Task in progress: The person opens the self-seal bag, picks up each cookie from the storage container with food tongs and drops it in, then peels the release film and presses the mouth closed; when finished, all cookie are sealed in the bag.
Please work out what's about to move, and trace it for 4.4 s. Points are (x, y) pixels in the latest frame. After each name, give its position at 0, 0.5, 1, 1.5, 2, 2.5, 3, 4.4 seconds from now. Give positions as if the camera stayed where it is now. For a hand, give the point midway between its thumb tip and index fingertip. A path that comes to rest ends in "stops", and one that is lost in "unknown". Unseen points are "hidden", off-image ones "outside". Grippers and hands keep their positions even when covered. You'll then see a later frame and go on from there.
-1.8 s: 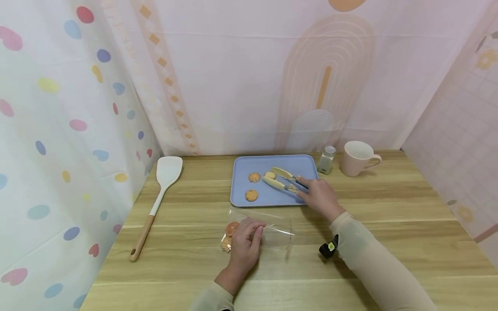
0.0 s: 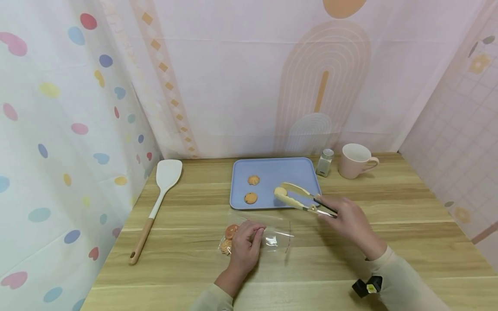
cream-tipped food tongs: (308, 202) (319, 219) (324, 239) (318, 246) (315, 241) (308, 239) (288, 238) (287, 238)
pale round cookie: (280, 192) (285, 205) (286, 226) (280, 236) (278, 234) (275, 235) hidden hidden
right hand: (305, 205) (319, 222) (324, 242) (317, 248) (314, 242) (307, 239) (286, 236) (284, 238)

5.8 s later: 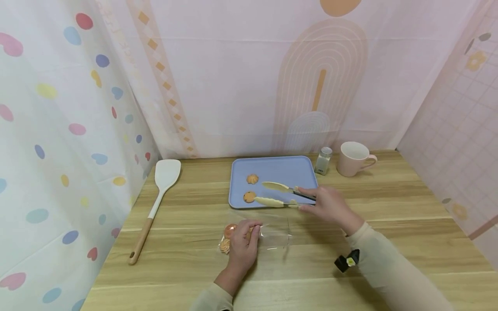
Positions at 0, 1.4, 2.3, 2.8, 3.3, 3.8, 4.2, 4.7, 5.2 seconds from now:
cream-tipped food tongs: (289, 197) (293, 189) (297, 192) (293, 193) (293, 194) (301, 197) (315, 208) (332, 231) (324, 247)
golden round cookie: (250, 197) (265, 193) (271, 188) (271, 187) (271, 187) (276, 187) (285, 195) (294, 213) (287, 233)
right hand: (286, 198) (289, 190) (293, 193) (288, 195) (289, 195) (296, 198) (314, 212) (331, 234) (323, 249)

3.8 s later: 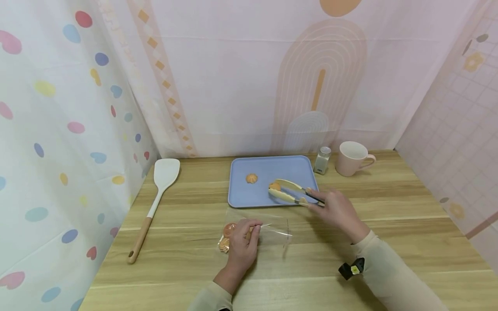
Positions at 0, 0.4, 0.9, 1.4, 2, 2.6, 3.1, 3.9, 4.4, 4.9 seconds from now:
cream-tipped food tongs: (300, 196) (314, 207) (331, 230) (323, 246) (295, 241) (284, 234) (278, 235) (280, 236) (274, 233) (285, 239)
golden round cookie: (275, 187) (285, 194) (293, 212) (286, 232) (264, 232) hidden hidden hidden (237, 222) (237, 222)
right hand: (295, 198) (313, 211) (330, 233) (322, 248) (293, 240) (282, 233) (275, 234) (278, 236) (272, 235) (284, 240)

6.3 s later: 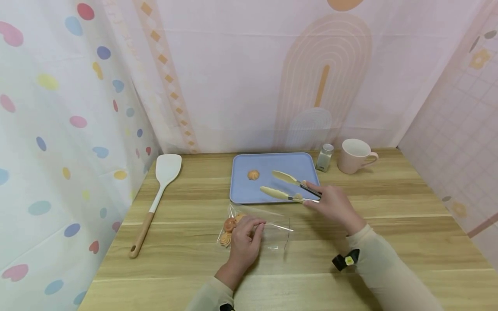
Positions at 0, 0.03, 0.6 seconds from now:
cream-tipped food tongs: (295, 190) (294, 189) (279, 182)
right hand: (291, 192) (290, 191) (274, 182)

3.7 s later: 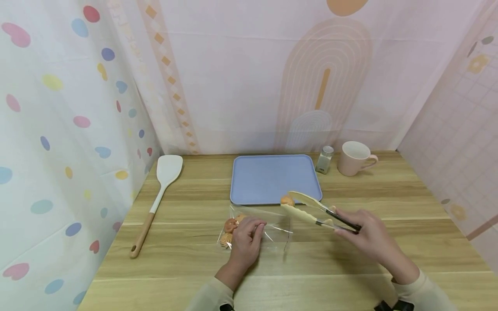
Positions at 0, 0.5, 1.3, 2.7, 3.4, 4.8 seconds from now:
cream-tipped food tongs: (322, 217) (334, 239) (298, 239) (280, 233) (279, 234) (346, 226)
golden round cookie: (287, 201) (296, 222) (266, 233) hidden hidden hidden
right hand: (321, 219) (332, 239) (299, 237) (281, 232) (278, 235) (346, 232)

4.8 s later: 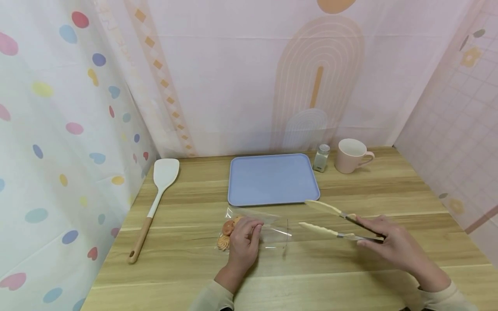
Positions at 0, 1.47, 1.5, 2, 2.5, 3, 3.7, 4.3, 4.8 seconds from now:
cream-tipped food tongs: (344, 225) (378, 209) (378, 209) (377, 210) (380, 215) stops
clear self-seal bag: (259, 232) (259, 233) (259, 233) (259, 233) (260, 234) (258, 233) (258, 232) (266, 242) (266, 239)
pale round cookie: hidden hidden hidden hidden hidden (248, 225) (247, 225) (252, 240) hidden
golden round cookie: (238, 220) (238, 220) (238, 220) (238, 220) (239, 222) (240, 223) (239, 225) (245, 241) hidden
golden round cookie: hidden hidden hidden hidden hidden (239, 237) (240, 239) (254, 257) (253, 255)
left hand: (250, 223) (251, 223) (251, 223) (252, 223) (250, 220) (225, 219) (226, 231) (238, 240) (264, 203)
right hand: (344, 230) (372, 212) (371, 211) (369, 212) (296, 225) (274, 223) (270, 214) (270, 210) (271, 209)

